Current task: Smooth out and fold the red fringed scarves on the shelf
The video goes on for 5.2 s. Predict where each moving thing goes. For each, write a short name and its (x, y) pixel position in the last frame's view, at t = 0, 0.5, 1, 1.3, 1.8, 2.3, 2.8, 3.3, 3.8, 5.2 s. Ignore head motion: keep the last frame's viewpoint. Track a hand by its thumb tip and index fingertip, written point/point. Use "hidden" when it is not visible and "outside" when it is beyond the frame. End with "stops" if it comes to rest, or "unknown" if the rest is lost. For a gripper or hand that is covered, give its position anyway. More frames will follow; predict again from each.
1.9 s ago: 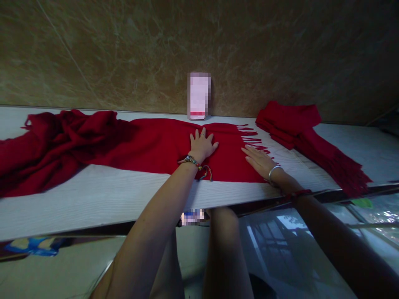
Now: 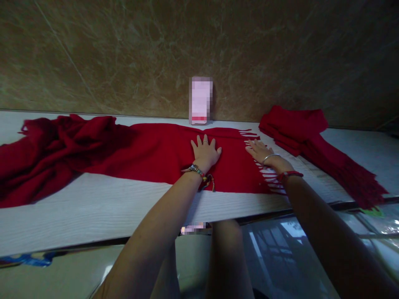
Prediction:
long red fringed scarf: (145, 153) (147, 154) (149, 157) (148, 158) (139, 157) (124, 160) (109, 167) (113, 172) (119, 173) (117, 172)
left hand: (221, 148)/(214, 140) (222, 149)/(214, 140) (224, 156)/(214, 147) (211, 146)/(201, 137) (181, 136)/(174, 123) (95, 140)/(92, 130) (86, 127)/(87, 110) (135, 153)/(137, 143) (160, 135)/(162, 128) (166, 139)/(169, 141)
right hand: (243, 149)/(246, 142) (221, 139)/(221, 133) unknown

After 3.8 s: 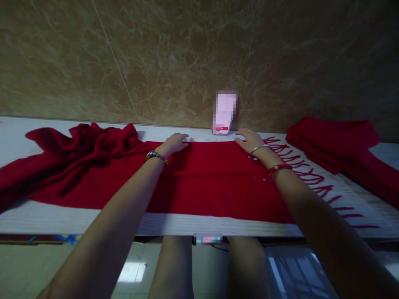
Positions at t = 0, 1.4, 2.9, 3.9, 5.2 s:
left hand: (185, 143)/(186, 136) (190, 147)/(192, 149) (198, 150)/(193, 143) (193, 153)/(189, 145) (159, 135)/(160, 139)
right hand: (236, 140)/(233, 135) (229, 153)/(227, 152) (224, 151)/(220, 146) (216, 158)/(219, 147) (228, 145)/(231, 138)

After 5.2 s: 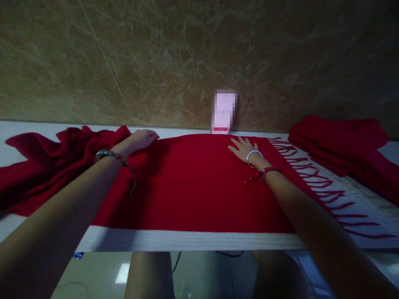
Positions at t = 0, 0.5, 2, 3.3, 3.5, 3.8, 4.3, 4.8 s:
left hand: (155, 138)/(157, 141) (154, 138)/(157, 138) (178, 159)/(181, 150) (171, 157)/(174, 148) (171, 157)/(173, 148) (169, 157)/(171, 148) (180, 177)/(177, 164) (166, 177)/(160, 164)
right hand: (228, 147)/(231, 140) (229, 147)/(231, 141) (212, 156)/(215, 145) (224, 174)/(222, 161) (220, 186)/(216, 171) (274, 178)/(270, 167) (207, 190)/(208, 172) (269, 181)/(267, 170)

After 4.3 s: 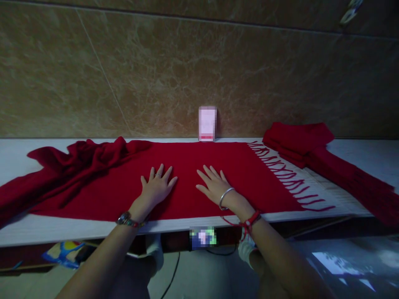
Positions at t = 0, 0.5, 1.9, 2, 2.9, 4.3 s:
left hand: (174, 177)/(171, 168) (162, 178)/(157, 169) (183, 183)/(178, 172) (184, 183)/(179, 172) (184, 181)/(180, 171) (176, 155)/(169, 150)
right hand: (197, 186)/(197, 172) (247, 176)/(247, 168) (225, 183)/(223, 172) (227, 182)/(225, 172) (233, 181)/(229, 173) (242, 158)/(242, 151)

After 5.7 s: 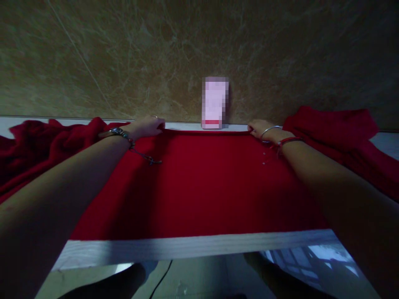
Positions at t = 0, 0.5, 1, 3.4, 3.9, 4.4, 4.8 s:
long red fringed scarf: (130, 173) (116, 179) (103, 197) (112, 189) (112, 188) (112, 189) (110, 191)
left hand: (159, 131)/(163, 130) (128, 141)/(133, 142) (110, 200)/(128, 196) (158, 197)/(168, 178) (170, 197)/(178, 180) (169, 200)/(183, 185) (172, 202)/(190, 187)
right hand: (251, 133)/(247, 133) (284, 141)/(278, 143) (300, 206)/(290, 210) (314, 190)/(299, 184) (315, 188)/(307, 189) (318, 190)/(311, 192) (347, 188)/(336, 187)

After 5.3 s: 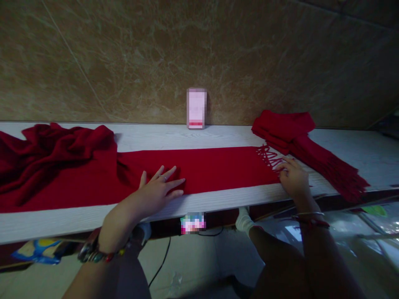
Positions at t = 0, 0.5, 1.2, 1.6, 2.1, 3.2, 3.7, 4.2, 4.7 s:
left hand: (180, 189)/(183, 181) (193, 181)/(192, 168) (200, 188)/(200, 172) (204, 190)/(210, 180) (200, 187)/(207, 181) (203, 190)/(209, 180) (201, 189)/(208, 180) (202, 191)/(207, 178) (193, 186)/(208, 180)
right hand: (281, 172)/(274, 172) (231, 171)/(226, 163) (275, 171)/(268, 167) (278, 178)/(266, 178) (280, 178)/(269, 176) (280, 178)/(269, 179) (280, 178)/(269, 179) (281, 178)/(270, 179) (283, 170)/(277, 172)

